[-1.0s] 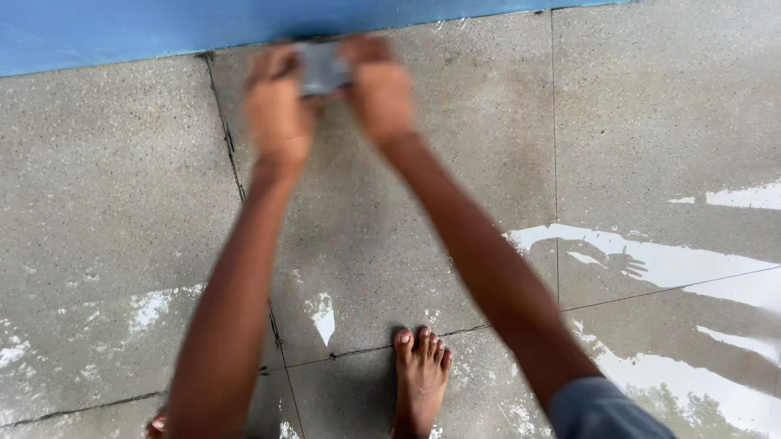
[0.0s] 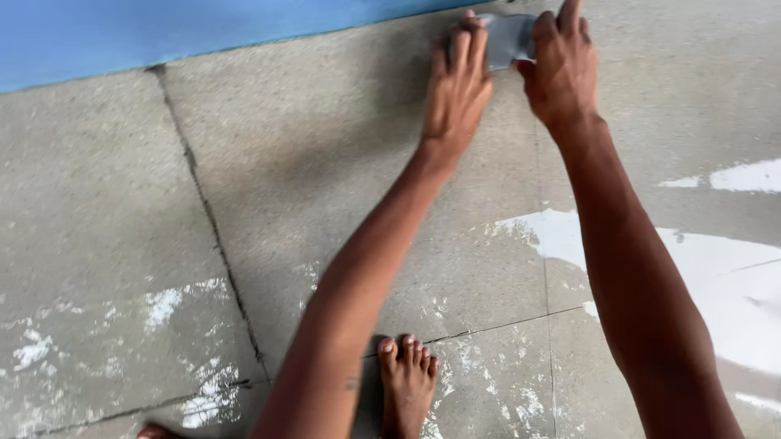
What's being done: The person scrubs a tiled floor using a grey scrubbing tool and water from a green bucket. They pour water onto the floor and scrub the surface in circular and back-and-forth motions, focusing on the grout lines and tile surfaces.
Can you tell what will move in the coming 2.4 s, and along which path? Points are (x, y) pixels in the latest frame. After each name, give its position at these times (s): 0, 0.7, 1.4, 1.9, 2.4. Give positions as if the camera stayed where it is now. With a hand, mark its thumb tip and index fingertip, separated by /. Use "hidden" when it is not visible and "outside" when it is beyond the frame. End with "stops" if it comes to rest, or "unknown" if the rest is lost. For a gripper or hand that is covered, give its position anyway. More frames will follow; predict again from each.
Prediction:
grey scrubbing tool: (508, 40) (215, 105) (417, 94) (119, 199) (458, 164)
left hand: (474, 68)/(472, 28) (227, 138)/(185, 90) (394, 130)/(388, 74) (148, 233)/(95, 194) (425, 190)/(424, 186)
right hand: (513, 77)/(537, 37) (260, 101)/(244, 74) (440, 124)/(451, 95) (176, 218)/(127, 173) (459, 199)/(462, 149)

